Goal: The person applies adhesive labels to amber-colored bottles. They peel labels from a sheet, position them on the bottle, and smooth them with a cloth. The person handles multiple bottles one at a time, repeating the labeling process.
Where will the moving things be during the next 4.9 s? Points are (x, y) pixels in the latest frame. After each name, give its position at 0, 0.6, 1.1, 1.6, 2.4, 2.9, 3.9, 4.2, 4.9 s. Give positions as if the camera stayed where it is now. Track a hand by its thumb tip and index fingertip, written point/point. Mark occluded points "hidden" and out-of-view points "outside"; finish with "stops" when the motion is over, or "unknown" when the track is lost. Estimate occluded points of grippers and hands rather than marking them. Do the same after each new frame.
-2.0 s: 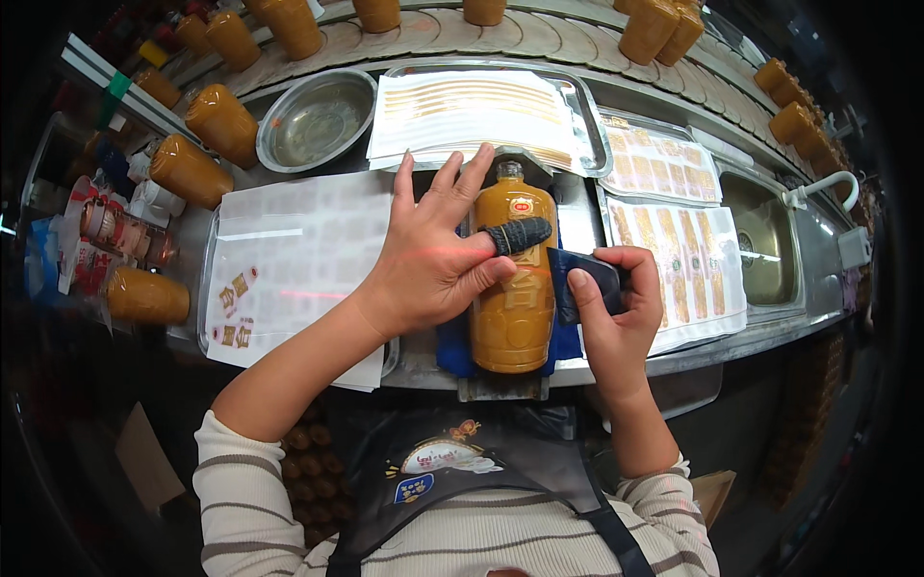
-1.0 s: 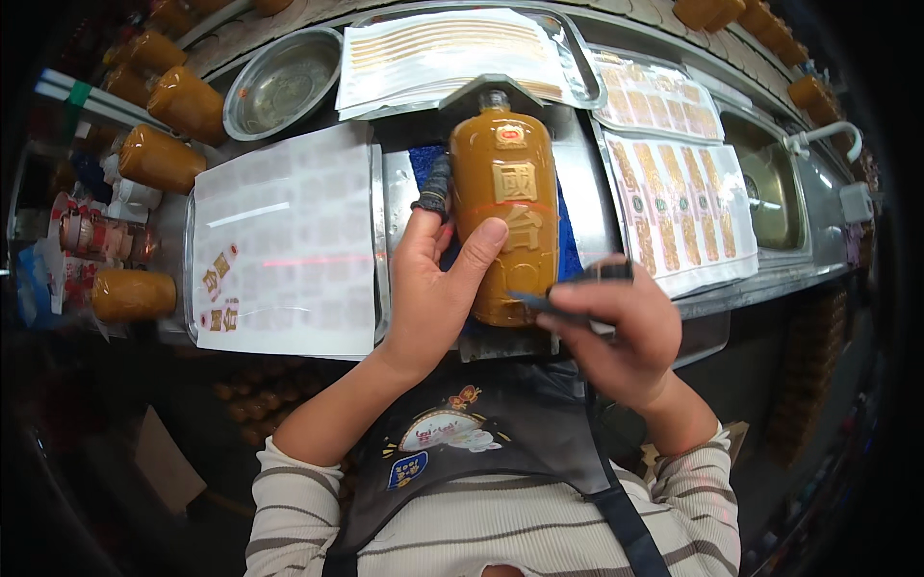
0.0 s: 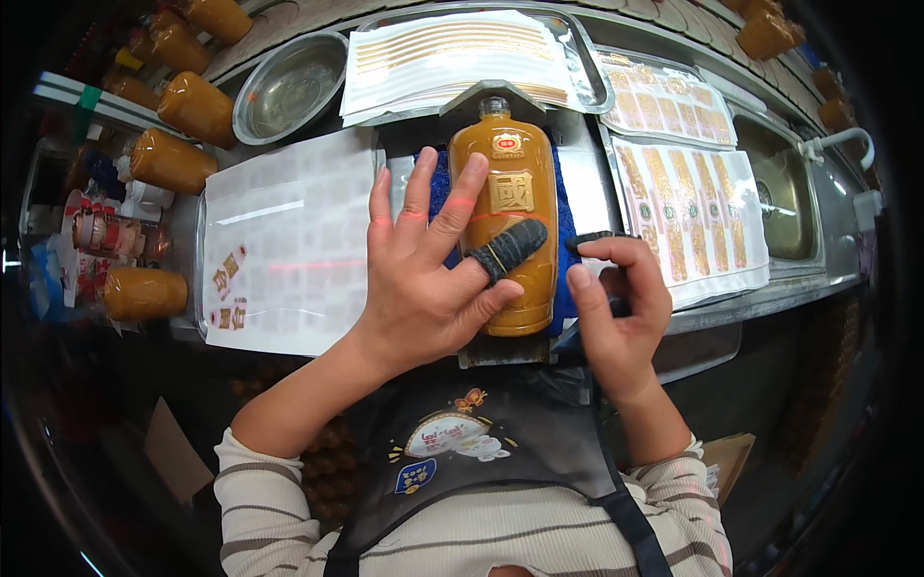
dark blue squeegee card: (589, 326) hidden hidden hidden (575, 318) (575, 319) (555, 307) (587, 259) (631, 234)
left hand: (520, 287)/(500, 252) (488, 295)/(469, 270) (511, 281)/(481, 263) (482, 227)/(449, 228) (480, 251)/(475, 225) (503, 161)/(471, 168) (451, 269)/(430, 205) (509, 242)/(477, 185) (522, 237)/(480, 205)
right hand: (576, 271)/(585, 252) (528, 284)/(514, 248) (542, 296)/(551, 267) (530, 301)/(546, 267) (523, 301)/(546, 271) (525, 300)/(545, 269) (544, 316)/(548, 290) (586, 247)/(604, 232) (633, 220)/(644, 201)

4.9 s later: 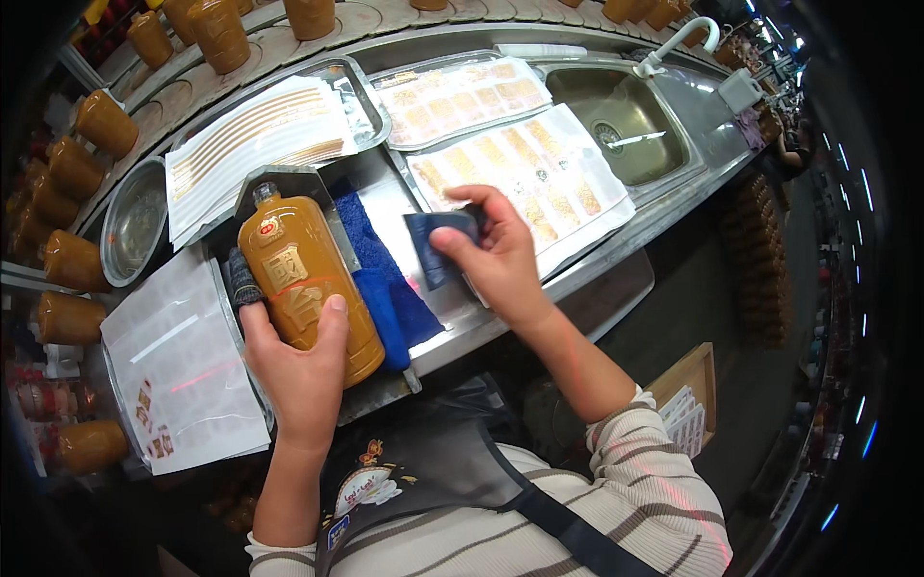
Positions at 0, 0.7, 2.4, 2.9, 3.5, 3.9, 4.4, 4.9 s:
dark blue squeegee card: (440, 245) (637, 192) (453, 331) (451, 331) (448, 330) (450, 325) (455, 314) (427, 353)
gold band label with green seal: (563, 163) (586, 154) (346, 336) (350, 334) stops
left hand: (330, 296)/(288, 282) (328, 327)/(264, 273) (294, 351)/(280, 326) (299, 347)/(286, 336) (301, 345)/(285, 328) (301, 344)/(288, 335) (289, 339)/(271, 312) (338, 347)/(289, 291)
right hand: (436, 232)/(443, 208) (609, 159)/(618, 167) (386, 308)/(400, 303) (384, 307)/(401, 302) (381, 309)/(400, 302) (382, 303)/(402, 295) (388, 277)/(391, 266) (358, 333)/(379, 271)

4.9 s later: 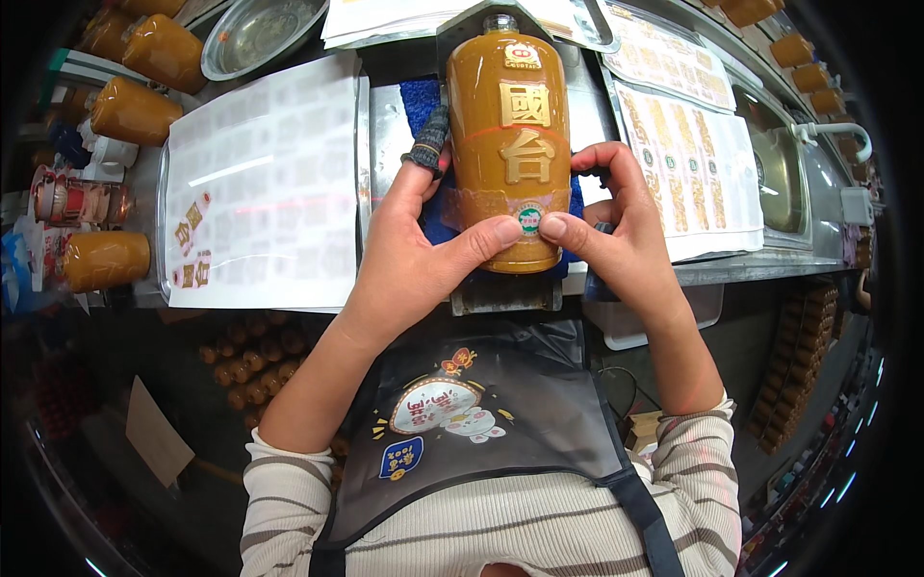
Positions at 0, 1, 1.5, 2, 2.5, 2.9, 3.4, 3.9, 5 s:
dark blue squeegee card: (599, 274) (605, 275) (606, 279) (602, 281) (600, 288) (598, 286) (595, 280) (599, 270) (606, 244)
left hand: (520, 223)/(468, 140) (521, 216)/(478, 154) (500, 228)/(457, 144) (497, 237)/(463, 149) (493, 246)/(453, 152) (524, 224)/(479, 149) (517, 225)/(472, 151) (518, 224)/(473, 175) (518, 219)/(478, 151)
right hand: (543, 219)/(574, 167) (557, 203)/(566, 164) (562, 218)/(571, 166) (552, 244)/(570, 169) (553, 241)/(566, 169) (554, 218)/(559, 165) (549, 213)/(552, 162) (552, 206)/(556, 158) (596, 235)/(615, 202)

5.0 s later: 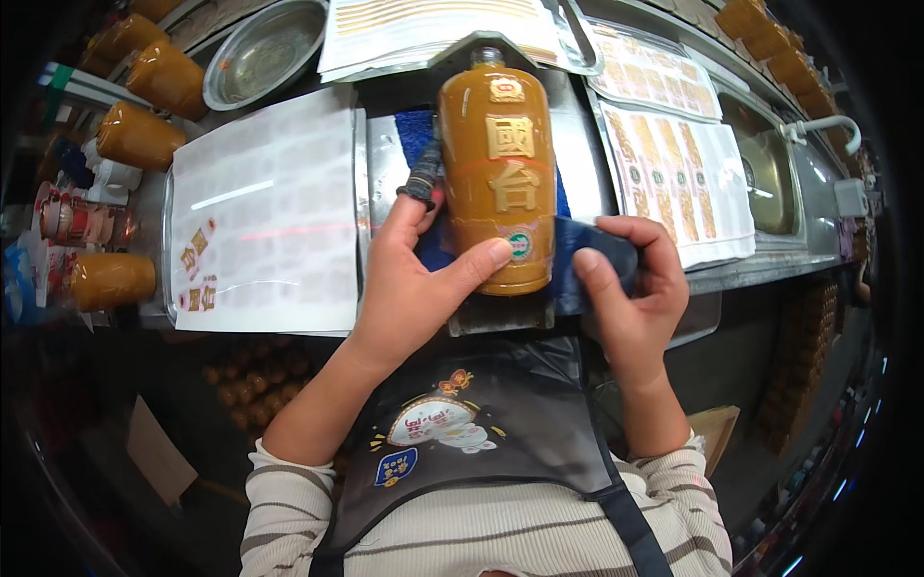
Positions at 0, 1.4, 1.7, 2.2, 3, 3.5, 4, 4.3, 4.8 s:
amber bottle with gold characters: (498, 176) (496, 176) (501, 175) (508, 174) (506, 163) (508, 167) (519, 170) stops
dark blue squeegee card: (592, 264) (524, 298) (606, 245) (530, 390) (514, 277) (498, 297) (586, 271) (554, 265) (585, 171)
left hand: (506, 244)/(468, 179) (467, 304)/(443, 270) (507, 283)/(483, 188) (519, 287)/(480, 185) (492, 221)/(492, 215) (468, 197)/(485, 173) (517, 214)/(499, 189) (517, 232)/(495, 200) (515, 220)/(496, 207)
right hand: (582, 256)/(600, 223) (522, 330)/(505, 313) (604, 230)/(613, 211) (516, 382)/(482, 349) (504, 287)/(492, 263) (510, 317)/(468, 297) (583, 291)/(577, 262) (563, 293)/(527, 269) (568, 174)/(577, 143)

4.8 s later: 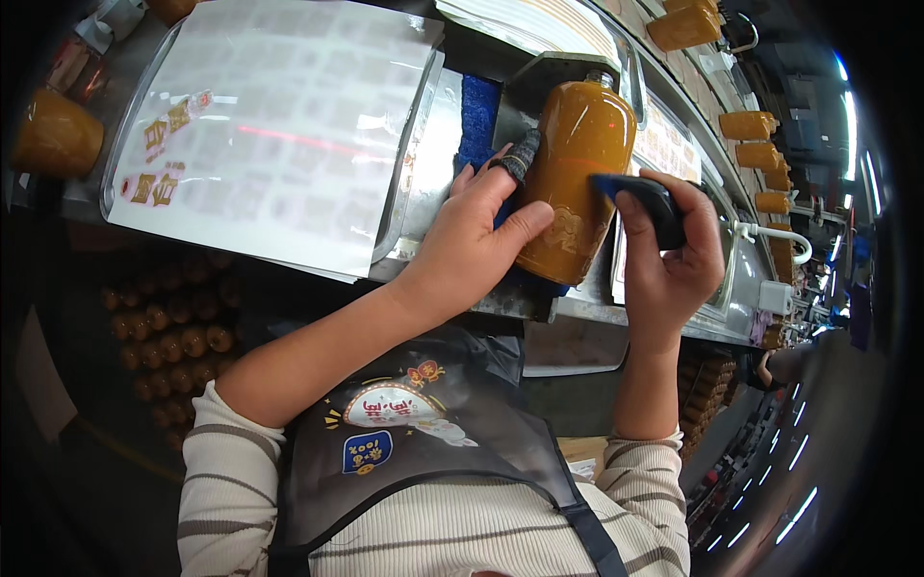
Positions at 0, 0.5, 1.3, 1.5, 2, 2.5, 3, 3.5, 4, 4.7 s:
amber bottle with gold characters: (576, 179) (571, 177) (571, 177) (562, 173) (538, 174) (535, 172) (544, 174) (538, 173) (533, 172) (519, 172)
dark blue squeegee card: (640, 202) (576, 285) (592, 267) (628, 250) (576, 273) (566, 295) (587, 300) (574, 311) (569, 316) (589, 276)
gold band label with green seal: (560, 231) (557, 231) (557, 231) (551, 232) (535, 235) (529, 238) (542, 236) (546, 239) (541, 237) (518, 236)
left hand: (553, 219)/(527, 201) (502, 253)/(504, 224) (503, 286)/(510, 192) (540, 282)/(577, 200) (505, 281)/(517, 168) (499, 272)/(525, 163) (533, 288)/(494, 155) (554, 233)/(507, 169) (554, 246)/(510, 172) (508, 283)/(486, 155)
right hand: (622, 199)/(645, 180) (577, 320)/(566, 296) (593, 272)/(604, 269) (605, 262)/(622, 243) (570, 274)/(592, 256) (571, 288)/(594, 278) (600, 251)/(582, 249) (562, 244)/(563, 237) (556, 243)/(560, 237) (609, 233)/(599, 223)

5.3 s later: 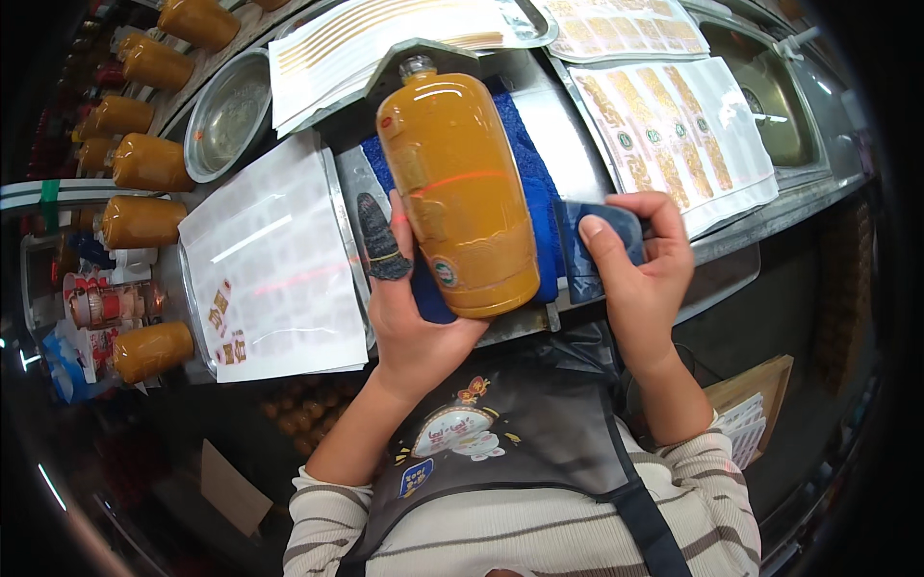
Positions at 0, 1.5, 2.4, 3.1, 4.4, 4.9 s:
dark blue squeegee card: (596, 248) (534, 293) (610, 207) (602, 147) (699, 287) (603, 347)
gold band label with green seal: (479, 261) (502, 253) (473, 266) stops
thin gold strip label: hidden hidden hidden hidden (519, 196) (505, 290)
left hand: (496, 293)/(402, 200) (482, 299)/(446, 229) (295, 118)/(288, 129) (302, 51)/(280, 55) (435, 202)/(380, 108) (466, 301)/(438, 268)
right hand: (588, 222)/(606, 206) (545, 321)/(527, 315) (623, 170)/(611, 151) (550, 57)/(537, 42) (572, 161)/(601, 164) (546, 285)/(561, 287)

